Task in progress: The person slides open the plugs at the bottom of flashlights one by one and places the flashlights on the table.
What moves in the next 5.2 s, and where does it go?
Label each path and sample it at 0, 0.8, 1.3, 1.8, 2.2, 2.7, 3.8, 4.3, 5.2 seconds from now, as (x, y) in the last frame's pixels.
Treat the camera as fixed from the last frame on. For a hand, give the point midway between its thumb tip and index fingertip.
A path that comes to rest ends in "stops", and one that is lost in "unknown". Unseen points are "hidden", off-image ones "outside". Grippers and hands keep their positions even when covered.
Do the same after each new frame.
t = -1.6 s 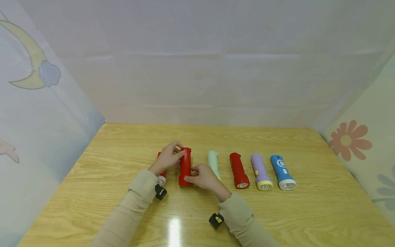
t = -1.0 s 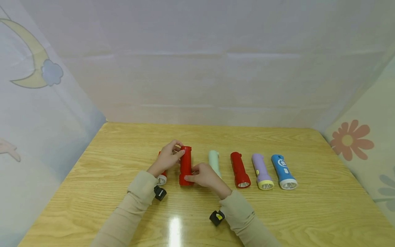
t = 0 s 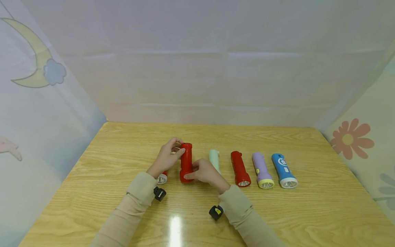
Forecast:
left hand: (188, 147) (188, 147) (188, 146) (188, 149) (189, 152) (188, 154) (188, 158) stops

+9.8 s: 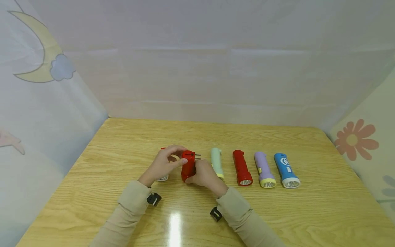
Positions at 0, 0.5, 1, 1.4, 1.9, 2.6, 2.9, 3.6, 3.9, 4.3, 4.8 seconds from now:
right hand: (191, 177) (191, 178) (191, 179) (191, 178) (191, 176) (191, 169) (192, 163) (191, 162) (191, 162) (191, 163) (188, 165)

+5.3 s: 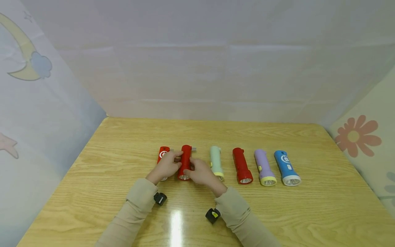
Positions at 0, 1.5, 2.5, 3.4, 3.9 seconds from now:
left hand: (186, 158) (190, 158) (197, 166) (207, 153) (212, 150)
right hand: (187, 166) (201, 171) (224, 183) (231, 171) (228, 168)

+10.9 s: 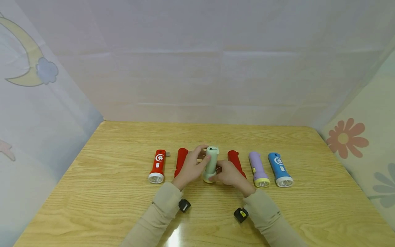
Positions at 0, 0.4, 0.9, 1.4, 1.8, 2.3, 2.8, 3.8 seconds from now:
left hand: (214, 152) (213, 154) (214, 159) (214, 162) (212, 162) (213, 159) stops

